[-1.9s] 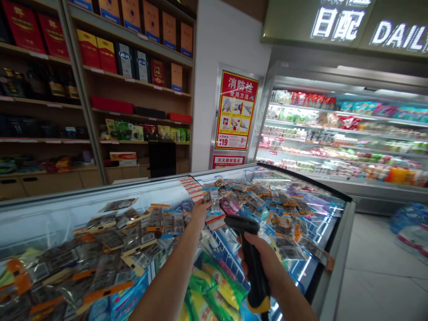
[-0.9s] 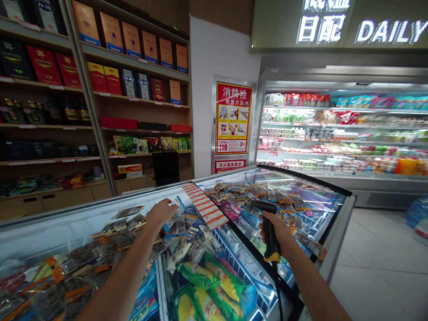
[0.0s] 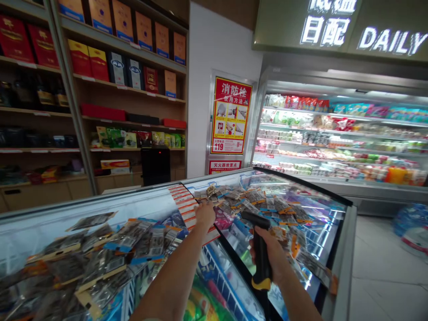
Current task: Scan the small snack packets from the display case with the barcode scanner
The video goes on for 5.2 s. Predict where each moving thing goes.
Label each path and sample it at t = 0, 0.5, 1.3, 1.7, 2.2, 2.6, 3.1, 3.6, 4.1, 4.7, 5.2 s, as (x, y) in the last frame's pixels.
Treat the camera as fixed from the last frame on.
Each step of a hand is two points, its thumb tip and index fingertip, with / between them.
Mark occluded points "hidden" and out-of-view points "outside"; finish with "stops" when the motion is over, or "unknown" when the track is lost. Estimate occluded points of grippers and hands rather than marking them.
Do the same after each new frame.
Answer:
black and yellow barcode scanner: (260, 248) (267, 247) (253, 269) (246, 276) (270, 258) (273, 237) (285, 244) (300, 251) (288, 249) (249, 277) (267, 263)
cream-edged snack packet: (204, 202) (208, 207) (208, 209) (208, 208) (197, 213) (155, 230) (170, 230) (170, 230) (170, 230) (170, 230) hidden
blue-edged snack packet: hidden hidden hidden hidden hidden hidden hidden (245, 217) (236, 220) (218, 215) (202, 210)
left hand: (213, 210)/(212, 205) (211, 210)/(215, 213) (206, 217)/(205, 218) (206, 213)/(205, 213) (191, 217)/(194, 220) (141, 227)/(143, 223) (212, 217)/(210, 212) (252, 220)/(244, 213) (236, 218)/(232, 220) unknown
right hand: (254, 225)/(252, 231) (262, 226)/(258, 231) (247, 238)/(242, 245) (237, 243)/(234, 254) (265, 232)/(260, 240) (267, 218)/(266, 226) (280, 225)/(278, 234) (294, 231)/(291, 238) (281, 227)/(280, 237) (241, 244)/(236, 255) (259, 235)/(255, 243)

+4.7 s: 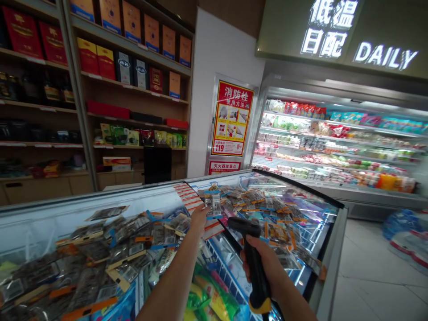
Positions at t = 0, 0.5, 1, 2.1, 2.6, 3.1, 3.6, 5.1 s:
black and yellow barcode scanner: (253, 261) (267, 251) (271, 239) (285, 197) (307, 194) (284, 225) (251, 227) (254, 228)
blue-edged snack packet: (222, 212) (208, 207) (151, 235) (163, 234) (163, 234) (163, 234) (163, 234) hidden
clear dark snack packet: hidden hidden hidden (281, 259) (282, 256) (240, 217) (237, 224) (188, 224)
right hand: (246, 235)/(241, 244) (261, 228)/(257, 235) (266, 222)/(265, 229) (280, 188)/(278, 192) (302, 185)/(298, 188) (278, 210)/(274, 217) (249, 213)/(246, 219) (248, 213)/(249, 222)

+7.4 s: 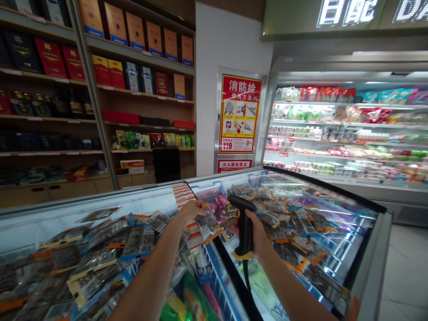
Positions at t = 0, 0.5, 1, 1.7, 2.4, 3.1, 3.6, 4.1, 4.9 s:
black and yellow barcode scanner: (245, 226) (258, 220) (308, 95) (232, 247) (243, 264) (256, 254) (274, 239) (294, 241) (280, 246)
orange-edged snack packet: (207, 224) (208, 209) (208, 214) (201, 200) (202, 198) (187, 208) (174, 216) (138, 237) (145, 242)
left hand: (206, 214)/(206, 210) (205, 207)/(206, 199) (204, 211)/(203, 208) (199, 200)/(200, 197) (200, 198)/(202, 194) unknown
right hand: (244, 211)/(237, 216) (254, 207)/(251, 213) (312, 84)/(293, 101) (225, 224)/(224, 236) (234, 237)/(231, 248) (246, 232)/(246, 242) (266, 220)/(267, 229) (285, 222)/(288, 231) (272, 227)/(273, 240)

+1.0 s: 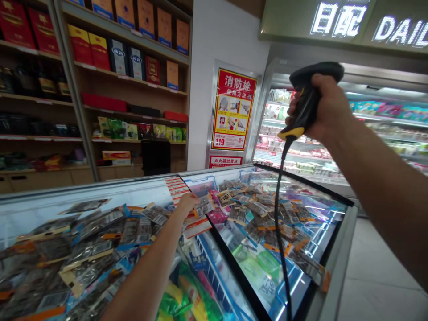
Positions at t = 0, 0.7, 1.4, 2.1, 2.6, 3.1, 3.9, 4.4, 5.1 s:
black and yellow barcode scanner: (308, 98) (229, 234) (240, 247) (250, 240) (266, 227) (282, 228) (270, 233) (265, 241) (256, 245)
orange-edged snack packet: (203, 206) (196, 192) (198, 191) (183, 200) (170, 207) (133, 228) (142, 232) stops
cream-edged snack packet: hidden hidden hidden hidden hidden hidden (237, 212) (225, 204) (217, 192)
left hand: (199, 203)/(199, 200) (194, 192)/(195, 189) (196, 190)/(198, 186) unknown
right hand: (312, 88)/(295, 102) (223, 213)/(222, 224) (232, 225)/(228, 235) (242, 220)/(241, 230) (259, 210)/(260, 218) (276, 212)/(278, 219) (264, 216)/(264, 228) (259, 220)/(254, 226) (252, 223)/(247, 231)

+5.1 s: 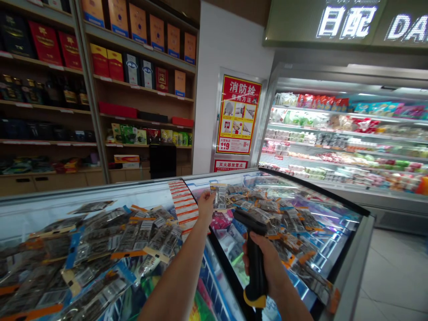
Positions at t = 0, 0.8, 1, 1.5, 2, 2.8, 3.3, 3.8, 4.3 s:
black and yellow barcode scanner: (254, 255) (278, 236) (275, 236) (276, 236) (271, 238) (263, 247) (260, 249) (261, 247) (264, 242)
cream-edged snack packet: (219, 197) (168, 214) (159, 219) (169, 217) (169, 217) (169, 217) (169, 217) (169, 217) hidden
yellow-labelled snack packet: (226, 203) (226, 203) (226, 203) (222, 199) (223, 196) (229, 197) (226, 195) (221, 195) (161, 222)
left hand: (217, 192)/(213, 195) (164, 206)/(161, 201) (161, 209)/(159, 199) (231, 206)/(232, 200) (220, 194)/(222, 194) (222, 200)/(219, 198) (224, 205)/(221, 196) (220, 206)/(217, 198) (182, 217)/(179, 209)
right hand: (250, 231)/(246, 239) (273, 220)/(273, 229) (271, 220)/(272, 228) (271, 221)/(269, 229) (267, 222)/(264, 229) (260, 227)/(254, 232) (257, 228)/(252, 237) (258, 227)/(253, 234) (260, 225)/(258, 231)

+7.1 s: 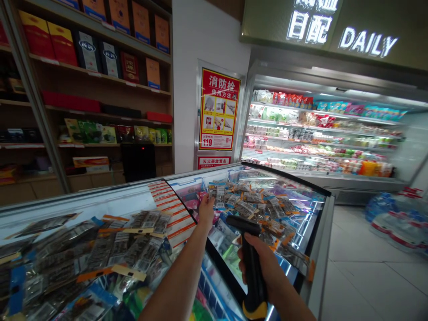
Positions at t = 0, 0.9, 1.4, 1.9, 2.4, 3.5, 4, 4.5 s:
black and yellow barcode scanner: (250, 263) (250, 264) (246, 246) (260, 270) (250, 260) (233, 251) (233, 250) (239, 254)
blue-edged snack packet: (217, 194) (217, 195) (216, 194) (216, 193) (214, 196) (204, 190) stops
right hand: (244, 232)/(240, 242) (242, 233)/(239, 242) (239, 224)/(241, 232) (255, 236)/(247, 247) (243, 230)/(240, 241) (225, 225)/(225, 234) (224, 224)/(226, 231) (232, 229)/(229, 241)

